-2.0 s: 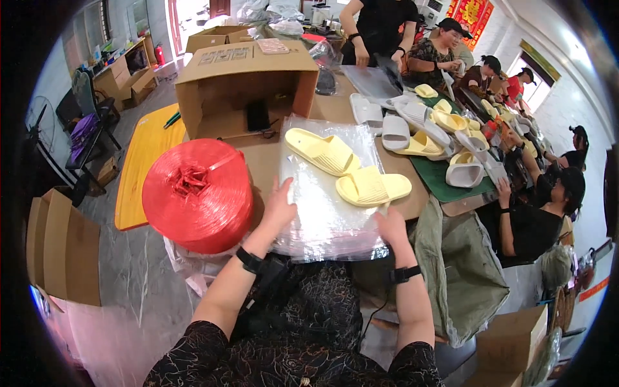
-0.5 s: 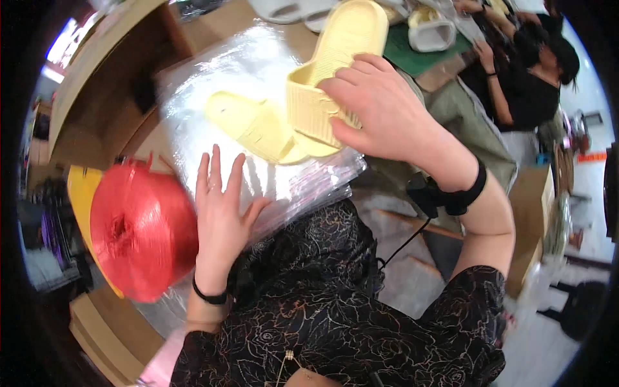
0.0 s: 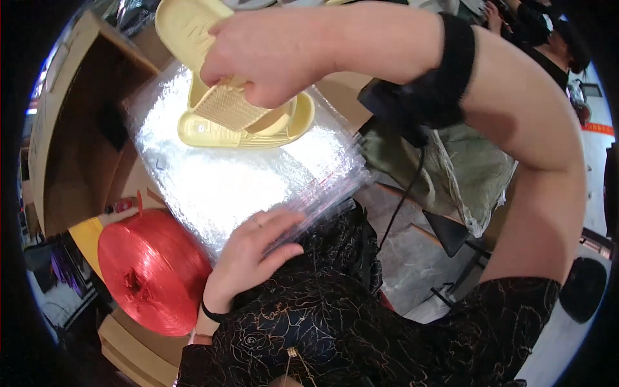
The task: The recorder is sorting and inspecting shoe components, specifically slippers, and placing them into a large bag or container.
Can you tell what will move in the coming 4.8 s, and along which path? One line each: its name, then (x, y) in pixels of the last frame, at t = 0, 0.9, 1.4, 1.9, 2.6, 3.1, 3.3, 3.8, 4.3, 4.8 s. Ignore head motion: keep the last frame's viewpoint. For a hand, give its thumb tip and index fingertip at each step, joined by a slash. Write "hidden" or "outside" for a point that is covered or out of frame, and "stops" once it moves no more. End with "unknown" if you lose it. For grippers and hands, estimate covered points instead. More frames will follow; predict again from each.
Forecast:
yellow slipper: (213, 73) (236, 85) (236, 85) (236, 85) (236, 85) (236, 85) (236, 85) (241, 71) (298, 85) (316, 130)
yellow slipper: (247, 128) (247, 128) (247, 128) (247, 128) (247, 128) (247, 128) (247, 128) (247, 128) (247, 128) (236, 110)
left hand: (297, 251)/(298, 217) (399, 240)/(395, 245) (377, 223)/(379, 215) (344, 177)/(345, 172) (306, 236)/(306, 212) (273, 212)/(254, 186) (271, 210)/(256, 184) stops
right hand: (249, 78)/(215, 72) (403, 158)/(406, 156) (391, 242)/(385, 241) (471, 254)/(473, 262) (378, 157)/(371, 149) (331, 81)/(311, 64) (277, 57)/(241, 46) (269, 64)/(238, 38) (297, 102)/(265, 89) (284, 125)/(260, 84)

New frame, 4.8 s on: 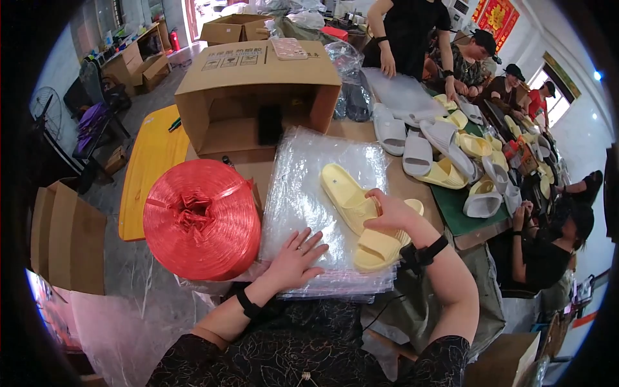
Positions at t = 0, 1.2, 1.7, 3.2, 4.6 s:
yellow slipper: (385, 240) (362, 217) (350, 234) (353, 234) (349, 322)
yellow slipper: (350, 198) (380, 175) (379, 193) (385, 214) (381, 292)
right hand: (369, 226)/(370, 196) (391, 188)/(380, 187) (382, 210)/(388, 191) (369, 227)/(376, 226) (376, 318)/(377, 304)

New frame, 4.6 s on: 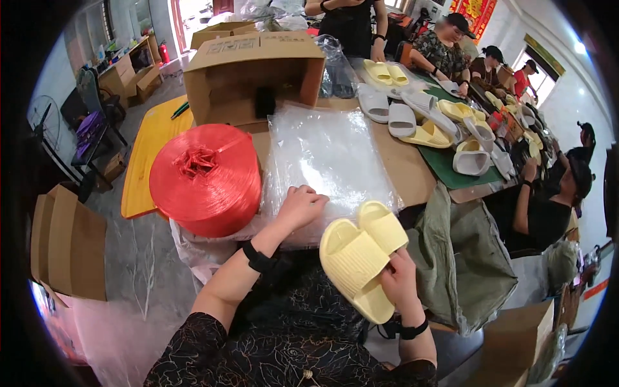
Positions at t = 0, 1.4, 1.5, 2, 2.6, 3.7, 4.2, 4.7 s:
yellow slipper: (355, 269) (330, 184) (327, 182) (365, 194) (447, 272) hidden hidden hidden
yellow slipper: (383, 232) (366, 170) (364, 168) (399, 174) hidden hidden hidden hidden
light gray slipper: hidden (478, 116) (478, 116) (478, 116) (478, 116) (473, 104) (414, 54) (324, 154)
light gray slipper: hidden (481, 135) (481, 135) (481, 135) (481, 135) (475, 115) (454, 76) (369, 143)
clear plastic bag: (329, 174) (347, 193) (346, 192) (376, 203) (448, 276) hidden hidden hidden
left hand: (325, 204)/(325, 201) (309, 200)/(308, 177) (308, 200)/(308, 177) (303, 199)/(297, 175) (305, 201)/(298, 177) (308, 215)/(297, 188) (310, 211)/(302, 185) (310, 209)/(300, 185)
right hand: (382, 264)/(381, 247) (343, 177)/(356, 180) (338, 175)/(352, 178) (384, 185)/(388, 187) (463, 243)/(471, 243) (468, 128)/(468, 131) (476, 112)/(468, 105) (385, 181)/(379, 178)

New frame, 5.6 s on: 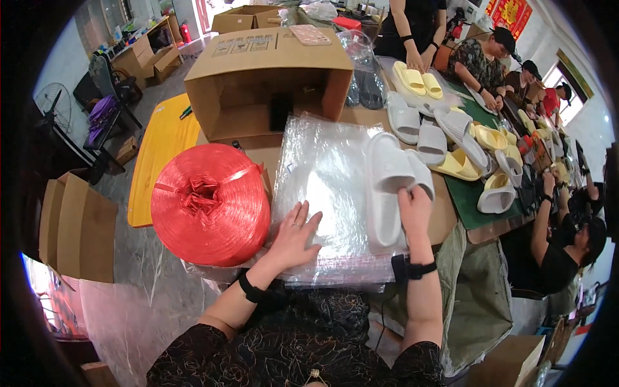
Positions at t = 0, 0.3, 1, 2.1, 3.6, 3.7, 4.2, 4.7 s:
light gray slipper: (387, 192) (424, 225) (365, 291) (350, 203) (462, 293) hidden hidden hidden
light gray slipper: (418, 179) (446, 210) (401, 257) (391, 210) (475, 313) hidden hidden hidden
light gray slipper: (496, 198) (496, 198) (496, 198) (496, 198) (496, 198) (496, 198) (498, 198) (532, 171)
light gray slipper: (509, 166) (509, 166) (509, 166) (509, 166) (509, 166) (509, 166) (509, 166) (524, 143)
clear plastic bag: (334, 198) (334, 198) (341, 199) (367, 217) (467, 305) hidden hidden hidden
left hand: (317, 247)/(318, 214) (336, 235)/(334, 205) (340, 228)/(342, 222) (343, 257)/(348, 241) (326, 233)/(315, 201) (315, 232)/(303, 201) (320, 235)/(307, 203) (322, 234)/(311, 203)
right hand: (401, 190)/(408, 199) (436, 229)/(435, 232) (390, 294)/(395, 279) (347, 268)/(355, 245) (458, 324)/(458, 318) (472, 285)/(469, 286) (472, 199)/(493, 202) (510, 196)/(522, 192)

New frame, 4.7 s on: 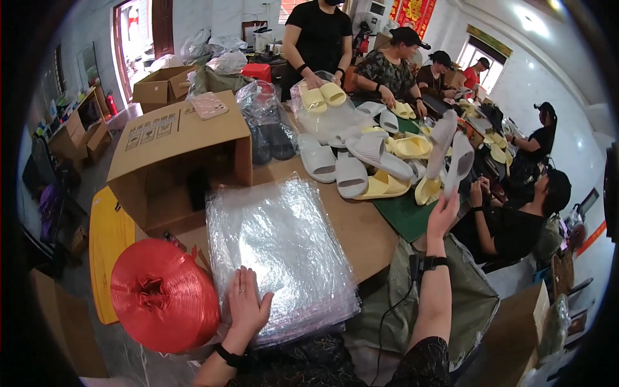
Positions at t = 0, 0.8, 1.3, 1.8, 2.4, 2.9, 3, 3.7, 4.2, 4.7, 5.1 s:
light gray slipper: (458, 164) (304, 233) (301, 242) (328, 223) (377, 277) (380, 288) (368, 293) (324, 278) (307, 256) (309, 246) (302, 228)
light gray slipper: (441, 142) (276, 243) (276, 243) (300, 241) (364, 298) (356, 314) (343, 323) (288, 292) (271, 260) (270, 262) (273, 252)
clear plastic bag: (280, 259) (280, 259) (280, 259) (280, 259) (280, 259) (277, 259) (278, 260) (302, 278) (295, 268) (290, 259) (292, 247)
left hand: (269, 296)/(249, 272) (272, 293)/(251, 271) (269, 293)/(247, 271) (273, 293)/(257, 272) (277, 306)/(267, 281) (289, 299)/(289, 287) (289, 292)/(289, 285) (317, 323)/(324, 311) (292, 321)/(292, 302) (268, 288)/(253, 267) (273, 288)/(251, 267)
right hand: (443, 195)/(454, 187) (342, 260)/(340, 241) (308, 271)/(315, 251) (311, 227)/(324, 228) (379, 294)/(379, 287) (375, 311)/(379, 301) (364, 319)/(368, 306) (315, 298)/(328, 298) (304, 311)/(306, 292) (301, 261)/(310, 259) (294, 242)/(307, 246)

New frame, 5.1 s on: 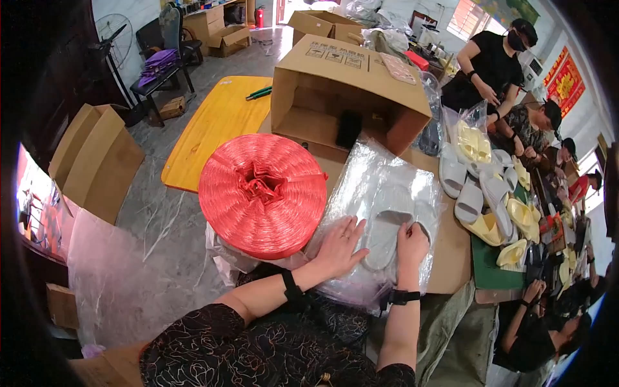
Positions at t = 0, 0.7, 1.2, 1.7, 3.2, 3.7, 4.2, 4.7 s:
light gray slipper: (422, 218) (493, 349) hidden hidden hidden hidden hidden hidden
light gray slipper: (388, 221) (478, 355) hidden hidden hidden hidden hidden hidden
clear plastic bag: (392, 227) (478, 357) hidden hidden hidden hidden hidden hidden
red twine spool: (262, 195) (262, 195) (262, 195) (265, 190) (224, 154) (224, 136) stops
small red bottle: (310, 149) (310, 149) (310, 149) (310, 149) (310, 149) (310, 149) (300, 146) (293, 144)
left hand: (365, 250)/(361, 221) (358, 250)/(355, 219) (365, 252)/(360, 224) (323, 244)/(314, 191) (231, 176)/(236, 135) (236, 163)/(241, 129) (337, 162)/(333, 129) (296, 149)/(290, 141)
right hand: (404, 224)/(410, 235) (481, 346)/(475, 345) (462, 311)/(475, 309) (370, 248)/(389, 230) (369, 248)/(389, 233) stops

